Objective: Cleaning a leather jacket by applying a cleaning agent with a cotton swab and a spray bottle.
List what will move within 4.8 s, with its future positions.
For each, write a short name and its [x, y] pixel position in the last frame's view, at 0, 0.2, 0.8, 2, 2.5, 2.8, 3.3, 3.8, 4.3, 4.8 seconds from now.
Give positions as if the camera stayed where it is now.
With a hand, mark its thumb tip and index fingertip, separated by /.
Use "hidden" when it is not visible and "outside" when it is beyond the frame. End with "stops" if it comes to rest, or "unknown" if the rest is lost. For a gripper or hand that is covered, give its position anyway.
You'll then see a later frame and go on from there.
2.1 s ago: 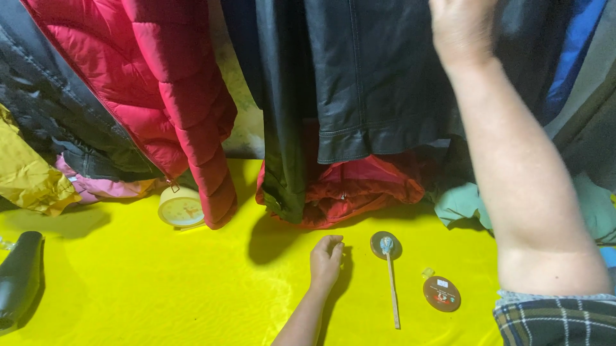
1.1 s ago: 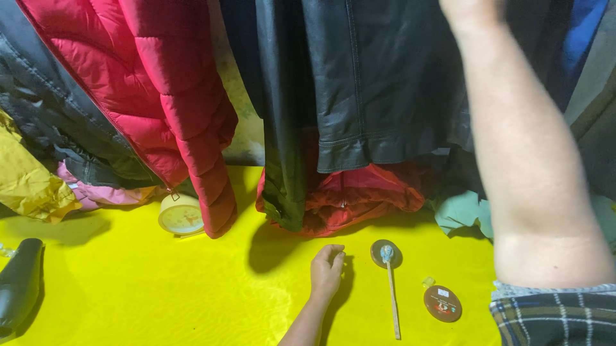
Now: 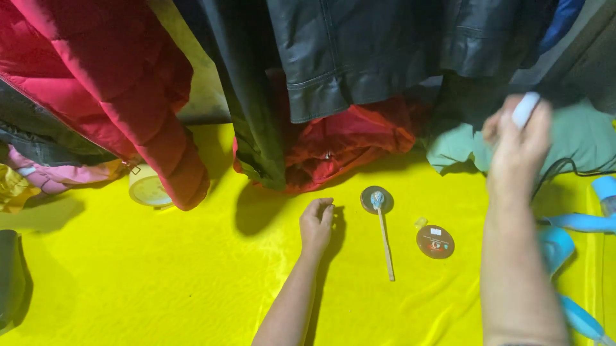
small white spray bottle: [525, 111] [473, 180] [473, 200] stops
wooden swab with blue and white tip: [384, 235] [384, 235] [384, 235] [386, 234] [413, 213] [428, 154] [397, 122] [384, 145] [386, 150] [400, 148]
black leather jacket: [371, 50] [371, 50] [371, 50] [371, 50] [371, 50] [371, 50] [401, 5] [394, 1] outside [401, 7]
left hand: [330, 210]/[331, 203] [331, 207]/[334, 201] [331, 207]/[333, 201] [331, 209]/[330, 202] [336, 195]/[337, 189] [346, 118]/[349, 110] [332, 105]/[344, 93] [314, 117]/[336, 102] [317, 119]/[333, 118] [309, 120]/[321, 107]
right hand: [502, 117]/[506, 105] [463, 180]/[466, 179] [461, 197]/[472, 187] [393, 259]/[388, 258] [414, 239]/[415, 230] [413, 196]/[418, 176] [394, 163]/[385, 152] [406, 198]/[398, 185] [412, 204]/[404, 184] [425, 199]/[413, 181]

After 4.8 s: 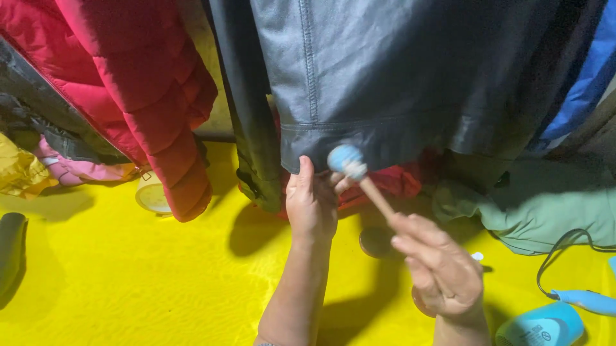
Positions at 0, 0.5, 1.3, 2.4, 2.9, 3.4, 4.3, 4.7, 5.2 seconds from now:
wooden swab with blue and white tip: [383, 206] [409, 197] [398, 216] [435, 204] [453, 192] [451, 199] [441, 216] [444, 219] [444, 221]
left hand: [301, 160]/[316, 148] [300, 163]/[315, 146] [319, 171]/[337, 164] [312, 164]/[333, 144] [315, 166]/[336, 149] [314, 167]/[335, 150] [311, 166]/[332, 150] stops
right hand: [405, 263]/[395, 241] [423, 250]/[414, 230] [420, 264]/[406, 246] [450, 249]/[440, 232] [445, 229]/[447, 211] [452, 237]/[449, 218] [456, 260]/[443, 245] [458, 256]/[446, 248] [461, 252]/[445, 244]

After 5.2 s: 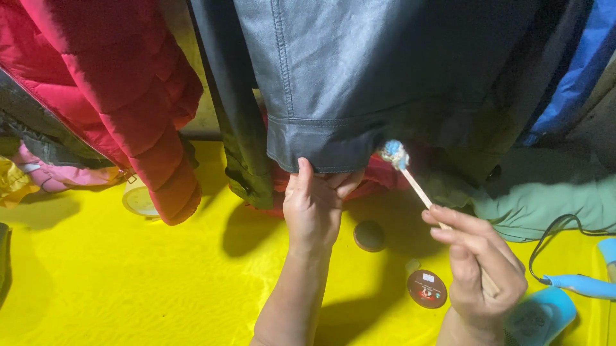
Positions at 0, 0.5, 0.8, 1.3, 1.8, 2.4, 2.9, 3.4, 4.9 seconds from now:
wooden swab with blue and white tip: [434, 212] [440, 205] [443, 186] [440, 197] [437, 199] [441, 206] [426, 207] [429, 224] [414, 220]
black leather jacket: [366, 81] [366, 81] [366, 82] [366, 82] [370, 82] [371, 82] [373, 83] [373, 83] [386, 84]
left hand: [300, 162]/[317, 143] [303, 163]/[316, 143] [302, 167]/[317, 143] [302, 167]/[317, 140] [306, 167]/[321, 148] [310, 167]/[325, 149] [318, 166]/[334, 154] [323, 167]/[341, 162] [341, 172]/[366, 174]
right hand: [452, 243]/[435, 236] [449, 234]/[439, 228] [431, 221]/[431, 206] [443, 227]/[436, 214] [440, 242]/[433, 224] [456, 260]/[446, 240] [444, 269]/[428, 241] [482, 292]/[448, 269] [466, 315]/[428, 274]

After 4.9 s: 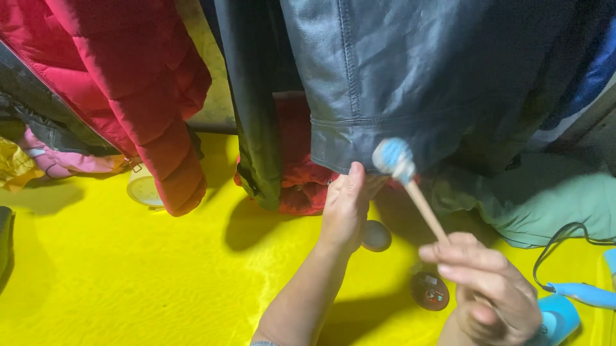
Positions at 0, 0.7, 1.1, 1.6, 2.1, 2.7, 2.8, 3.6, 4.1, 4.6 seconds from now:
wooden swab with blue and white tip: [431, 220] [426, 213] [404, 222] [413, 213] [413, 191] [408, 166] [401, 142] [407, 184] [430, 182] [434, 186]
black leather jacket: [406, 82] [415, 84] [400, 81] [408, 84] [403, 80] [400, 56] stops
left hand: [355, 169]/[381, 172] [376, 179]/[396, 179] [327, 159]/[352, 163] [358, 170]/[382, 168] [351, 171]/[377, 161] [343, 176]/[370, 165] [341, 176]/[371, 163] [338, 176]/[368, 161] [336, 175]/[366, 163] [332, 177]/[362, 174]
right hand: [485, 318]/[444, 275] [471, 300]/[437, 266] [453, 296]/[420, 269] [447, 296]/[420, 263] [433, 272]/[414, 241] [422, 209]/[409, 200] [403, 180]/[396, 174] [415, 214]/[406, 213] [445, 215]/[432, 214] [461, 222]/[438, 224]

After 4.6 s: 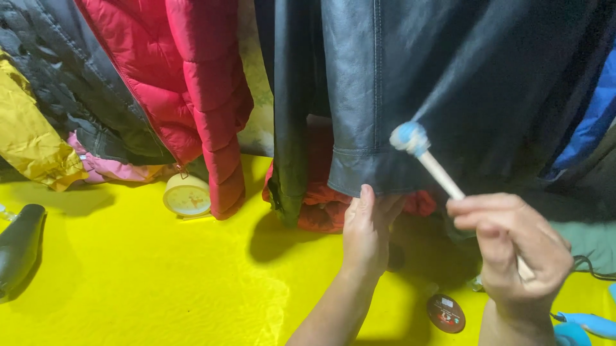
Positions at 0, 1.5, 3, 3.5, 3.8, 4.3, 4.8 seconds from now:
wooden swab with blue and white tip: [456, 194] [441, 195] [483, 176] [486, 170] [476, 195] [576, 209] [534, 185]
black leather jacket: [424, 96] [424, 102] [424, 101] [427, 99] [432, 98] [445, 87] [433, 88]
left hand: [363, 188]/[388, 188] [362, 190]/[383, 175] [358, 188]/[382, 174] [360, 191]/[387, 178] [408, 195]/[409, 169] [430, 166]/[427, 166] [406, 192]/[397, 190]
right hand: [480, 221]/[459, 226] [449, 230]/[442, 230] [488, 200]/[476, 199] [485, 203]/[475, 200] [483, 232]/[468, 229] [563, 248]/[550, 241] [537, 227]/[508, 216]

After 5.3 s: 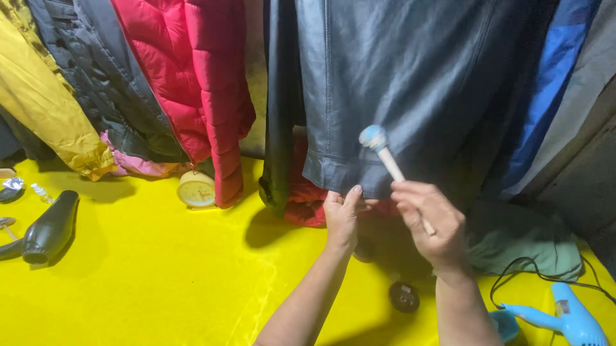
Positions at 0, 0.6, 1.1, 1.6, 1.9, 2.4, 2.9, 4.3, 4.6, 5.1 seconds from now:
wooden swab with blue and white tip: [398, 176] [427, 185] [409, 181] [443, 174] [445, 183] [408, 187] [396, 196] [324, 250] [316, 198] [332, 127]
black leather jacket: [387, 98] [396, 103] [391, 108] [392, 112] [389, 113] [395, 104] [395, 104] [350, 135] [377, 127] [394, 106]
left hand: [357, 189]/[353, 185] [393, 161]/[391, 173] [390, 176]/[399, 189] [388, 174]/[400, 184] [386, 175]/[400, 186] [403, 180]/[401, 188] [394, 185]/[393, 183] [315, 254]/[322, 260] [304, 211]/[303, 214] [305, 134]/[312, 127]
right hand: [399, 203]/[390, 197] [427, 208]/[417, 203] [407, 203]/[400, 201] [442, 195]/[434, 192] [448, 203]/[434, 202] [387, 228]/[392, 216] [391, 218]/[398, 214] [419, 196]/[409, 174] [418, 192]/[411, 171] [394, 174]/[389, 157]

